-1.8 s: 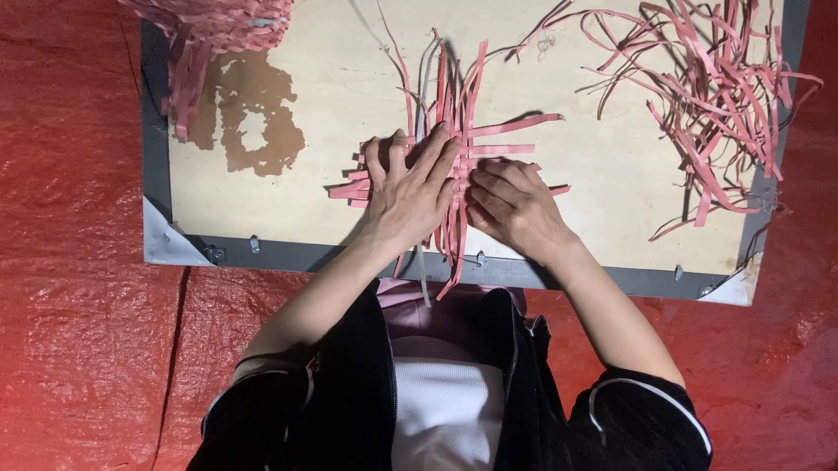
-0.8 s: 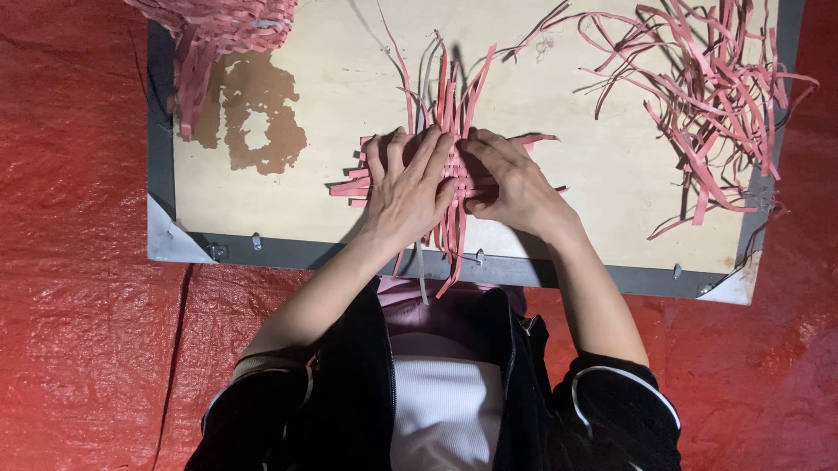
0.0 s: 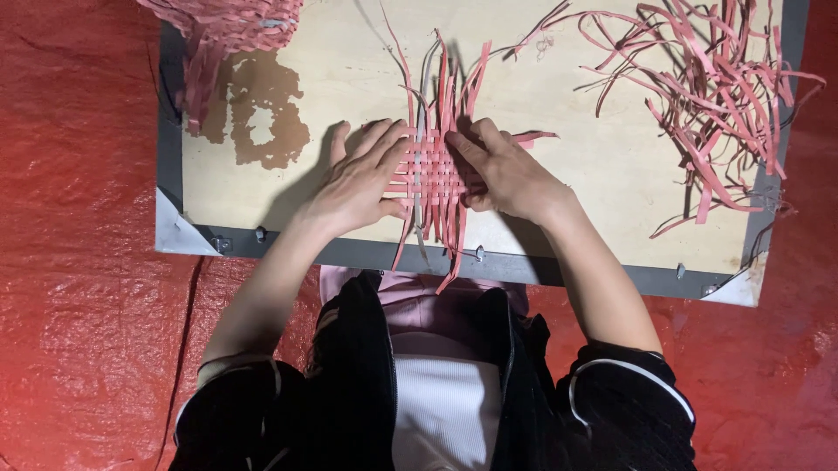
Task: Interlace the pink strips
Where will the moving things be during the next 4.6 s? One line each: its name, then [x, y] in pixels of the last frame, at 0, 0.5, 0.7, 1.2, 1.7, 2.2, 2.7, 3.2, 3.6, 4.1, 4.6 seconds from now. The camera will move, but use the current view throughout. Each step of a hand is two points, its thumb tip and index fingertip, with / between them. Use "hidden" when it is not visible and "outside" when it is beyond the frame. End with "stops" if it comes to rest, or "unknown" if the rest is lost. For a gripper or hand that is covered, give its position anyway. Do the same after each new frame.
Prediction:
left hand: [403, 217]/[410, 143] [405, 203]/[409, 153] [410, 205]/[410, 157] [410, 202]/[410, 143] [414, 201]/[411, 149] [414, 203]/[418, 129] [415, 203]/[431, 127] [417, 201]/[427, 130] [415, 203]/[410, 147] [413, 200]/[407, 157] [413, 202]/[409, 150]

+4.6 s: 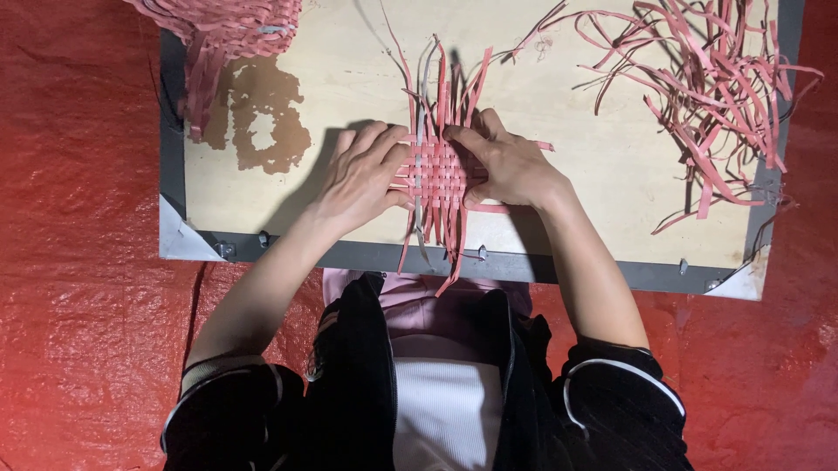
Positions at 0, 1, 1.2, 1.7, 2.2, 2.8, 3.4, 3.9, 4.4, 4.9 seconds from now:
left hand: [410, 206]/[405, 154] [409, 201]/[406, 154] [408, 200]/[404, 157] [409, 201]/[404, 163] [406, 201]/[402, 168] [407, 197]/[399, 173] [401, 151]/[405, 141] [408, 155]/[406, 141] [407, 158]/[407, 144] [406, 156]/[411, 136]
right hand: [471, 212]/[452, 136] [471, 211]/[458, 148] [477, 222]/[465, 164] [473, 210]/[472, 174] [467, 206]/[470, 171] [469, 202]/[470, 174] [469, 162]/[479, 146] [467, 163]/[481, 145] [469, 161]/[480, 152] [469, 161]/[472, 140]

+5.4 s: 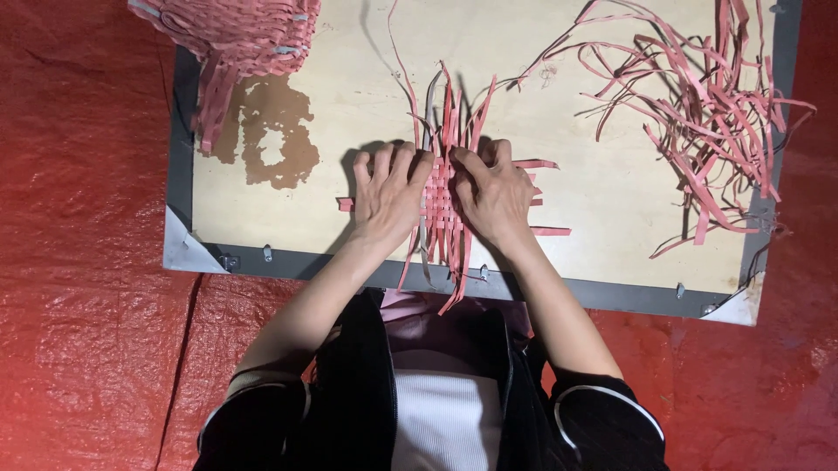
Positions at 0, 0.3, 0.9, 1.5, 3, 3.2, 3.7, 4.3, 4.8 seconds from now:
left hand: [409, 184]/[429, 161] [411, 180]/[425, 158] [412, 175]/[420, 165] [446, 192]/[438, 160] [406, 192]/[394, 195] [405, 206]/[397, 192] [398, 223]/[398, 197] [405, 219]/[401, 194] [407, 220]/[402, 191]
right hand: [466, 175]/[459, 158] [449, 179]/[450, 158] [445, 185]/[469, 164] [458, 179]/[462, 159] [470, 212]/[467, 191] [477, 222]/[469, 191] [474, 218]/[479, 202] [479, 236]/[483, 208] [472, 221]/[481, 207]

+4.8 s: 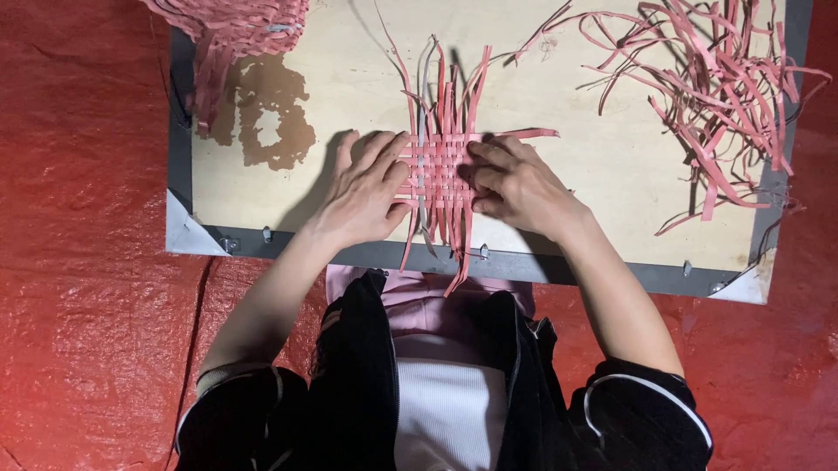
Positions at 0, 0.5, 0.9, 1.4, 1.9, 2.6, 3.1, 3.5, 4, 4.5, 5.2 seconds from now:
left hand: [406, 207]/[400, 178] [407, 208]/[402, 182] [408, 208]/[402, 188] [408, 208]/[401, 193] [408, 211]/[405, 184] [412, 204]/[402, 184] [415, 201]/[409, 179] [416, 203]/[406, 184] [414, 208]/[407, 168] [413, 210]/[410, 167] [412, 210]/[423, 147]
right hand: [472, 207]/[481, 193] [470, 209]/[479, 193] [471, 210]/[478, 192] [468, 210]/[477, 192] [473, 213]/[476, 184] [468, 207]/[477, 186] [467, 209]/[474, 184] [465, 209]/[478, 183] [469, 211]/[474, 167] [467, 213]/[469, 164] [471, 205]/[449, 132]

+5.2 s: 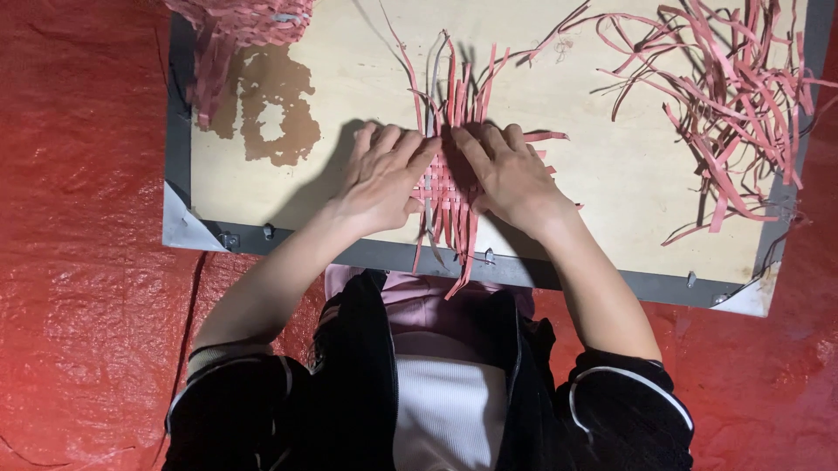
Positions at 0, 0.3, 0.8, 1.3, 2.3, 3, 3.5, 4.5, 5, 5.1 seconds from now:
left hand: [418, 209]/[432, 145] [420, 209]/[436, 142] [419, 207]/[434, 141] [430, 169]/[430, 132] [427, 136]/[435, 124] [437, 107]/[431, 95] [438, 109]/[440, 91] [438, 110]/[450, 73] [429, 152]/[432, 142] [431, 155]/[436, 138]
right hand: [479, 205]/[460, 130] [476, 204]/[472, 159] [436, 216]/[458, 133] [430, 211]/[459, 129] [429, 218]/[458, 127] [426, 211]/[460, 122] [426, 212]/[459, 123] [426, 211]/[457, 127] stops

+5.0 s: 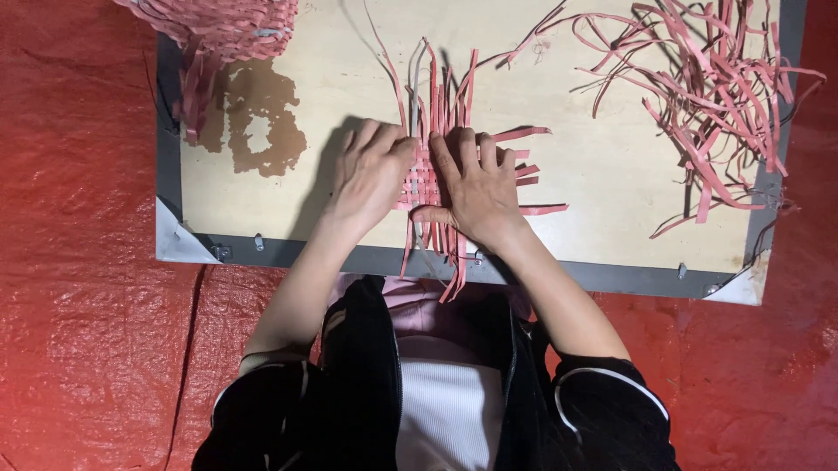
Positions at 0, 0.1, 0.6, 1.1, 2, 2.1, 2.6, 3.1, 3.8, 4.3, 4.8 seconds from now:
left hand: [412, 161]/[413, 150] [413, 164]/[417, 147] [411, 187]/[415, 154] [410, 191]/[413, 164] [407, 207]/[410, 168] [408, 207]/[412, 169] [414, 206]/[416, 167] [410, 214]/[409, 174] [404, 224]/[402, 157] [407, 222]/[400, 171] [405, 221]/[406, 170]

